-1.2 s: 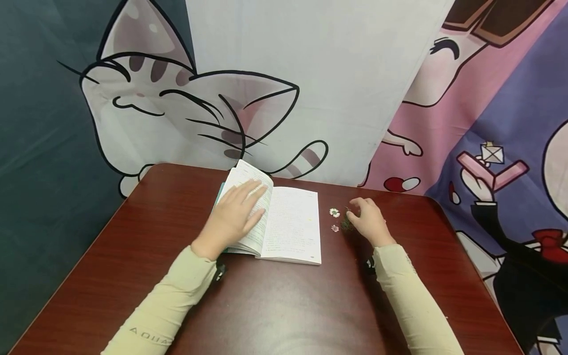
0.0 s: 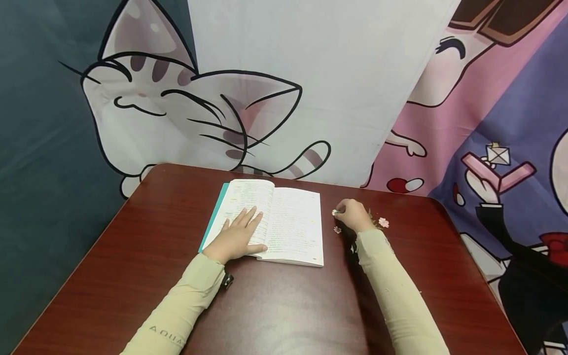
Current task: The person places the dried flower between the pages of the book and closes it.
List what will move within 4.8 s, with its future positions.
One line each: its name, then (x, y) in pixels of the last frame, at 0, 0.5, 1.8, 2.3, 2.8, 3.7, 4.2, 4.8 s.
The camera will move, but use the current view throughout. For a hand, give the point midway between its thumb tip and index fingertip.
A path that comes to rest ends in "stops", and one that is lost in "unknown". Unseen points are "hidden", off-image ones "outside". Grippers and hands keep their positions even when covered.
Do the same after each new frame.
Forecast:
white dried flower: (335, 212) (334, 212) (334, 212) (334, 212) (332, 212) (326, 211) (311, 210) (283, 206)
right hand: (337, 213) (336, 215) (345, 218) (340, 212) (336, 215) (328, 214) (312, 212) (284, 206)

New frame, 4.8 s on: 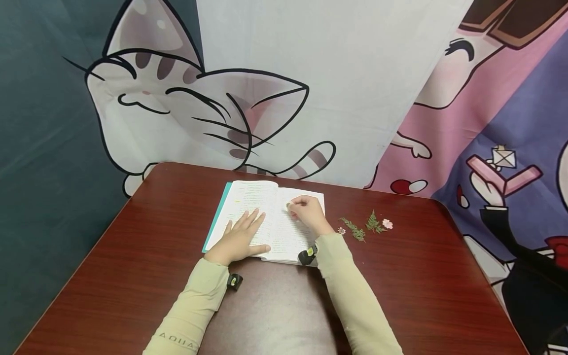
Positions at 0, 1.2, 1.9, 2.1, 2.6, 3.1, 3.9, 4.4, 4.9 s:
right hand: (288, 207) (290, 204) (317, 217) (320, 223) (319, 228) (320, 221) stops

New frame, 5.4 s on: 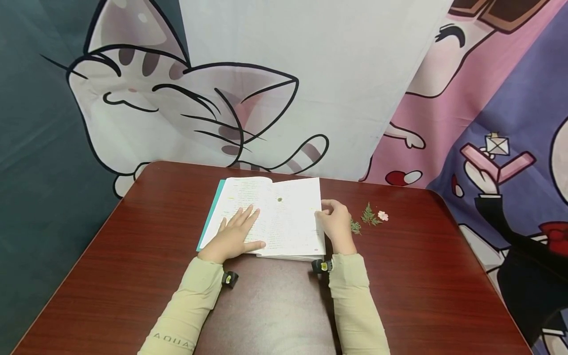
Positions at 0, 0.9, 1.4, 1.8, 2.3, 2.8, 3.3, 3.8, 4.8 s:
right hand: (320, 207) (316, 203) (310, 194) (283, 208) (265, 221) (262, 225) (264, 225) (269, 221) (329, 210)

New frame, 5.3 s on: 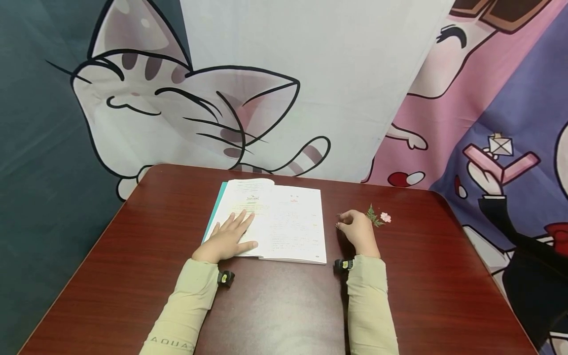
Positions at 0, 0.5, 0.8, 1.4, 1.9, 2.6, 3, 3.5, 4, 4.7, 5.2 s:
small pink dried flower: (338, 226) (338, 225) (338, 226) (337, 224) (331, 217) (321, 208) (306, 207) (294, 201) (282, 200) stops
right hand: (340, 223) (339, 226) (340, 228) (339, 226) (333, 220) (323, 209) (310, 207) (297, 201) (286, 200) (287, 198) (293, 196)

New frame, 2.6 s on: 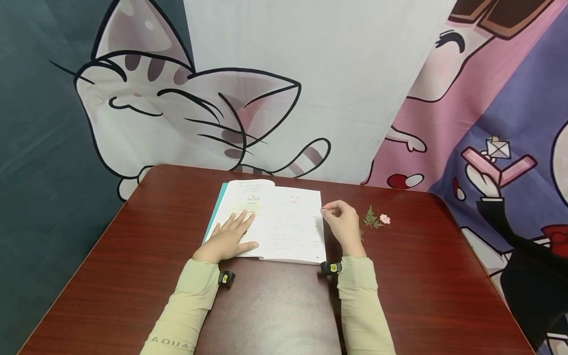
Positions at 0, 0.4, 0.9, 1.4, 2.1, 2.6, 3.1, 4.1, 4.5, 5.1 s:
small pink dried flower: (322, 209) (308, 207) (295, 201) (284, 201) stops
right hand: (323, 210) (310, 208) (297, 201) (286, 201) (287, 199) (294, 197) (312, 206) (318, 219) (321, 213) (320, 208)

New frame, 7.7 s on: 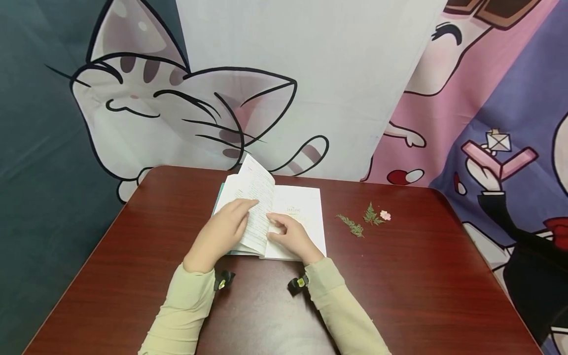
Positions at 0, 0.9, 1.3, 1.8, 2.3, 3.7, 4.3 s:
green fern sprig: (352, 227) (352, 227) (352, 227) (352, 227) hidden (344, 223) (341, 220)
left hand: (250, 206) (254, 229) (253, 230) unknown
right hand: (266, 226) (267, 226) (271, 224) (308, 211) (341, 214) (351, 231) (351, 225)

